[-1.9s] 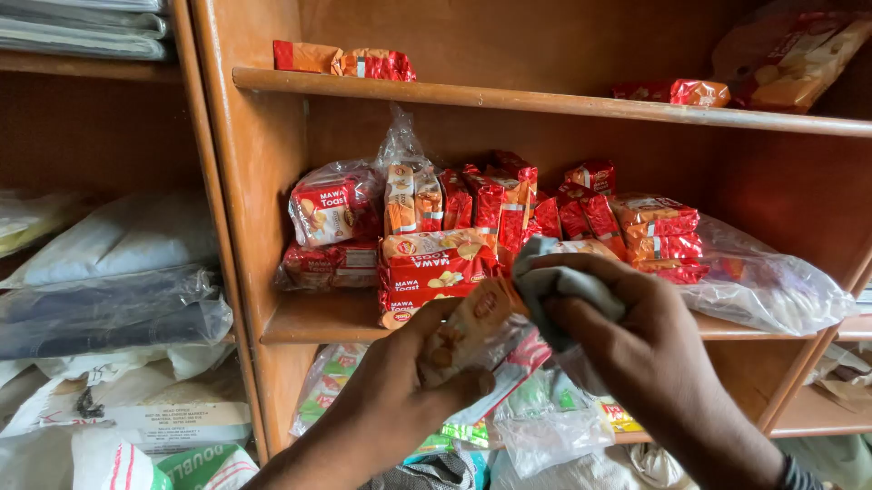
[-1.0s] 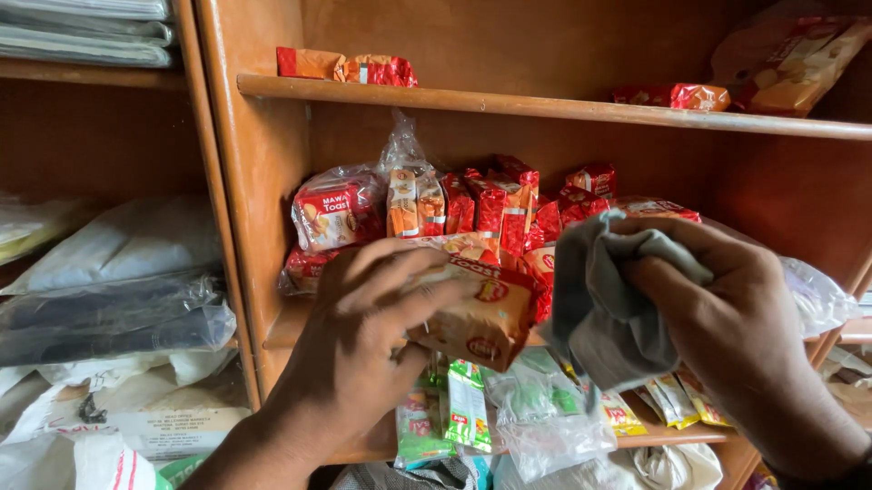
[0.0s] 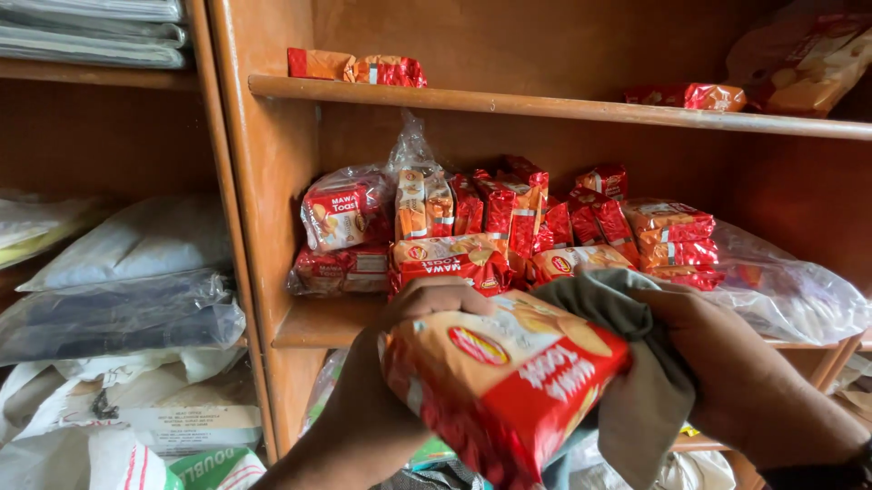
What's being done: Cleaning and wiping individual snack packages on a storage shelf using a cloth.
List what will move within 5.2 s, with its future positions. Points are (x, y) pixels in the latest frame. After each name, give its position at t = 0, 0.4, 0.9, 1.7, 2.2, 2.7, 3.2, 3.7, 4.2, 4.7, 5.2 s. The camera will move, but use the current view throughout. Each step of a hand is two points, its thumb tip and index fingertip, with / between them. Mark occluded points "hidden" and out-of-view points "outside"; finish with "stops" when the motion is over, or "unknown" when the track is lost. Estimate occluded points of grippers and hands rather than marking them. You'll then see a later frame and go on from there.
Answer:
grey-green cloth: (638, 361) (574, 333) (602, 402) (580, 334) (596, 324) (602, 326) (628, 306) (604, 294) (468, 368) (442, 364) (538, 374)
red and orange Mawa Toast packet: (504, 378) (462, 299) (536, 279) outside (357, 32) (366, 33) (337, 38) stops
red and orange Mawa Toast packet: (450, 255) (450, 255) (450, 255) (450, 255) (450, 255) (450, 255) (461, 245) (493, 239) (454, 425) (473, 411) (490, 399)
left hand: (499, 389)/(481, 320) (477, 336)/(468, 296) (552, 381)/(471, 226) (404, 50)/outside (366, 40)/outside (377, 35)/(353, 19) (443, 283)/(390, 216) (473, 283)/(411, 195) (504, 451)/(465, 344) (469, 403)/(433, 338) (485, 446)/(466, 345)
right hand: (620, 290)/(576, 302) (632, 250)/(605, 257) (608, 255)/(531, 292) (634, 224)/(577, 221) (650, 214)/(589, 219) (651, 207)/(591, 221) (676, 210)/(632, 213) (645, 263)/(597, 244) (456, 412)/(449, 344) (433, 412)/(427, 352) (535, 349)/(523, 337)

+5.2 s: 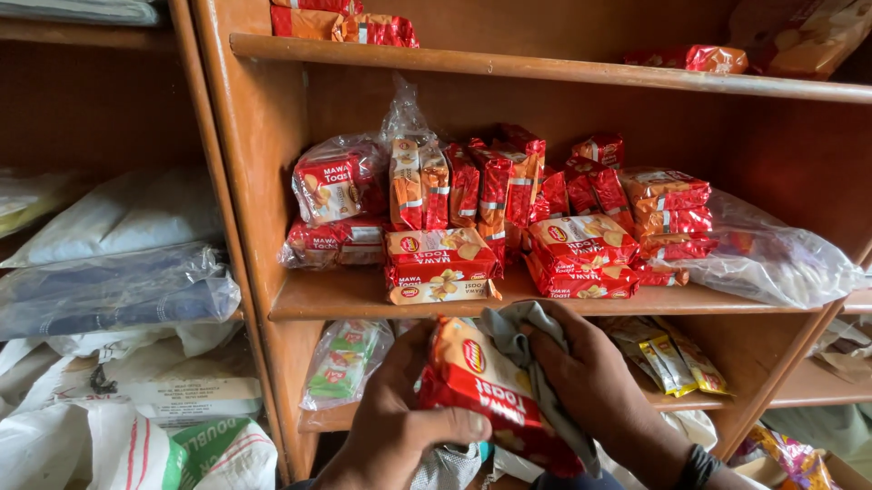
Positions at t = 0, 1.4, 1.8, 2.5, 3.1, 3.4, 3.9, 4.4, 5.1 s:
grey-green cloth: (534, 357) (487, 346) (401, 411) (405, 406) (495, 343) (432, 376) (465, 356) (441, 373) (420, 390)
red and orange Mawa Toast packet: (488, 392) (484, 441) (398, 354) (399, 342) (447, 389) (426, 324) (439, 411) (429, 467) (416, 343)
left hand: (482, 433)/(461, 329) (468, 390)/(478, 355) (354, 332)/(434, 362) (364, 338)/(412, 363) (415, 329)/(458, 324) (401, 355)/(443, 359) (404, 333)/(469, 322) (398, 385)/(432, 358) (398, 366)/(438, 359)
right hand: (531, 332)/(519, 319) (502, 356)/(487, 313) (422, 457)/(389, 403) (420, 416)/(403, 370) (508, 351)/(504, 303) (404, 462)/(397, 394) (476, 363)/(473, 315) (424, 413)/(417, 356) (418, 449)/(422, 364)

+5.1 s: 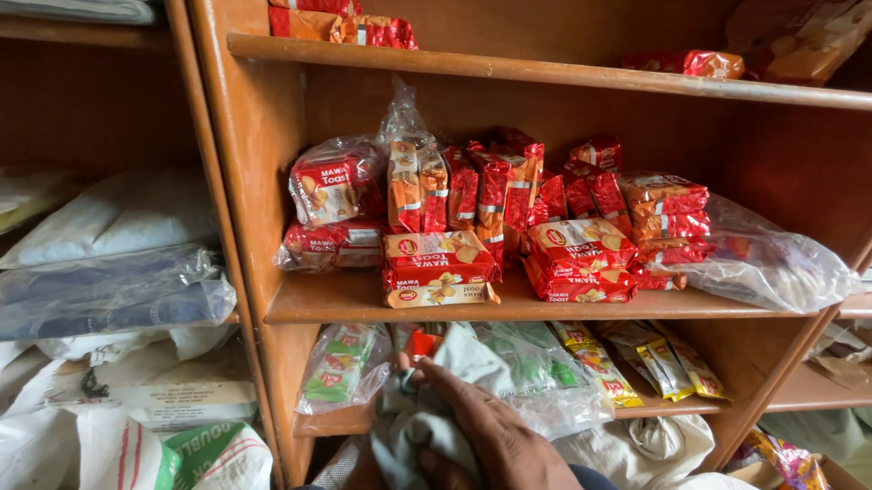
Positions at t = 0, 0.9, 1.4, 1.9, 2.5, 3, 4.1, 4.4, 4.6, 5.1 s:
grey-green cloth: (429, 402) (451, 404) (517, 353) (462, 385) (458, 370) (461, 374) (491, 347) (478, 352) (421, 391) (487, 347)
red and orange Mawa Toast packet: (422, 351) (407, 378) (466, 407) (395, 376) (444, 451) (438, 382) (456, 409) (460, 429) (423, 338) (465, 423)
left hand: (402, 374)/(444, 368) (379, 358)/(417, 361) (433, 379)/(465, 371) (359, 354)/(403, 349) (420, 356)/(445, 354) (414, 356)/(466, 356) (444, 371)/(465, 352) (436, 365)/(471, 353) (375, 342)/(427, 348) (407, 351)/(452, 353)
right hand: (428, 463)/(431, 374) (461, 418)/(445, 363) (527, 343)/(511, 315) (474, 400)/(456, 350) (476, 389)/(471, 327) (474, 406)/(480, 335) (510, 386)/(501, 315) (511, 386)/(495, 317) (450, 444)/(426, 391) (501, 378)/(482, 319)

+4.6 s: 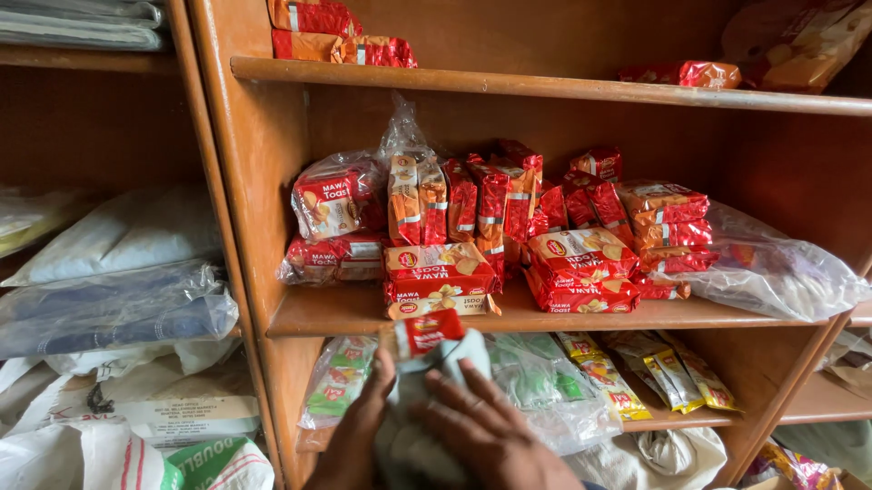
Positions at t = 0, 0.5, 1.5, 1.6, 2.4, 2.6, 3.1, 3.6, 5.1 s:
grey-green cloth: (422, 408) (488, 364) (471, 374) (484, 361) (475, 380) (455, 385) (491, 364) (461, 391) (510, 368)
red and orange Mawa Toast packet: (425, 354) (467, 442) (427, 401) (440, 406) (425, 389) (428, 390) (437, 391) (434, 350) (461, 409)
left hand: (377, 358)/(429, 363) (408, 368)/(454, 369) (416, 372)/(432, 351) (433, 383)/(449, 359) (392, 368)/(413, 366) unknown
right hand: (451, 463)/(427, 408) (503, 396)/(483, 336) (489, 399)/(478, 343) (500, 381)/(499, 330) (483, 380)/(467, 348) (475, 387)/(458, 349) (518, 386)/(502, 337) (454, 428)/(443, 379) (522, 348)/(501, 320)

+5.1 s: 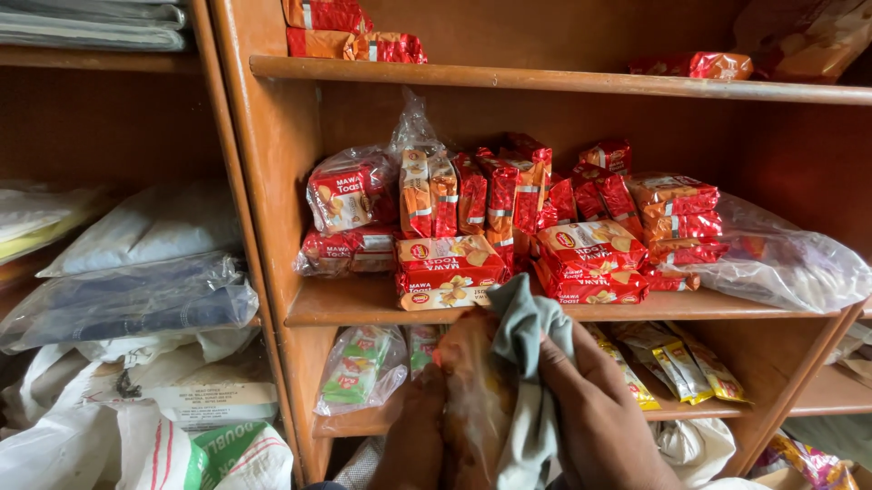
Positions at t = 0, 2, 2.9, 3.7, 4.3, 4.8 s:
grey-green cloth: (529, 361) (465, 394) (447, 405) (467, 401) (522, 378) (451, 402)
red and orange Mawa Toast packet: (477, 402) hidden (419, 375) (419, 398) (470, 403) (407, 383)
right hand: (541, 341)/(519, 313) (476, 411)/(466, 356) (469, 425)/(450, 374) (470, 427)/(453, 378) (521, 365)/(509, 358) (463, 429)/(453, 378)

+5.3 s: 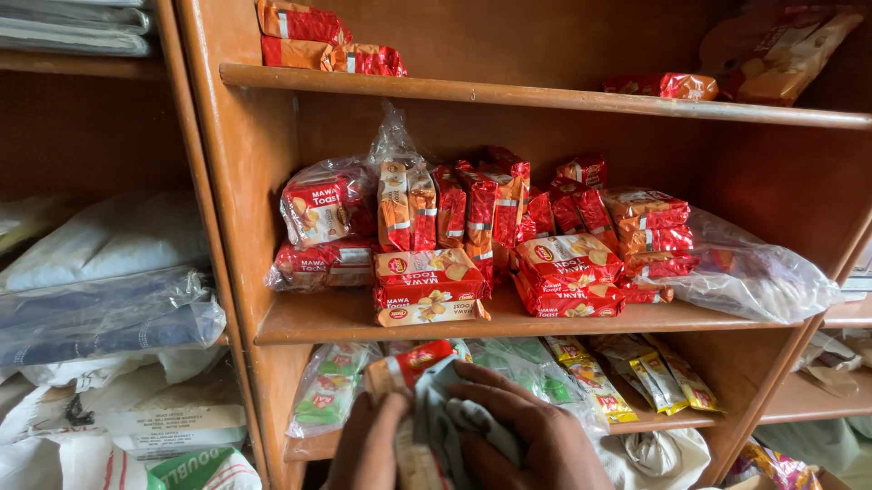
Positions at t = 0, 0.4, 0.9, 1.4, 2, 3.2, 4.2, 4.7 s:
grey-green cloth: (456, 415) (467, 424) (442, 423) (519, 399) (515, 417) (496, 417) (480, 397) (522, 409)
red and orange Mawa Toast packet: (413, 402) (417, 410) (415, 381) (450, 413) (431, 414) (379, 407) (440, 452) (467, 428)
left hand: (394, 394)/(404, 382) (417, 427)/(422, 395) (380, 365)/(398, 358) (398, 400)/(397, 355) (360, 357)/(395, 353) (318, 354)/(396, 346) (424, 395)/(455, 380) (447, 464)/(456, 458)
right hand: (471, 447)/(454, 393) (471, 441)/(460, 386) (454, 456)/(439, 403) (522, 384)/(508, 374) (517, 402)/(506, 385) (513, 391)/(499, 369) (498, 413)/(477, 359) (517, 388)/(512, 363)

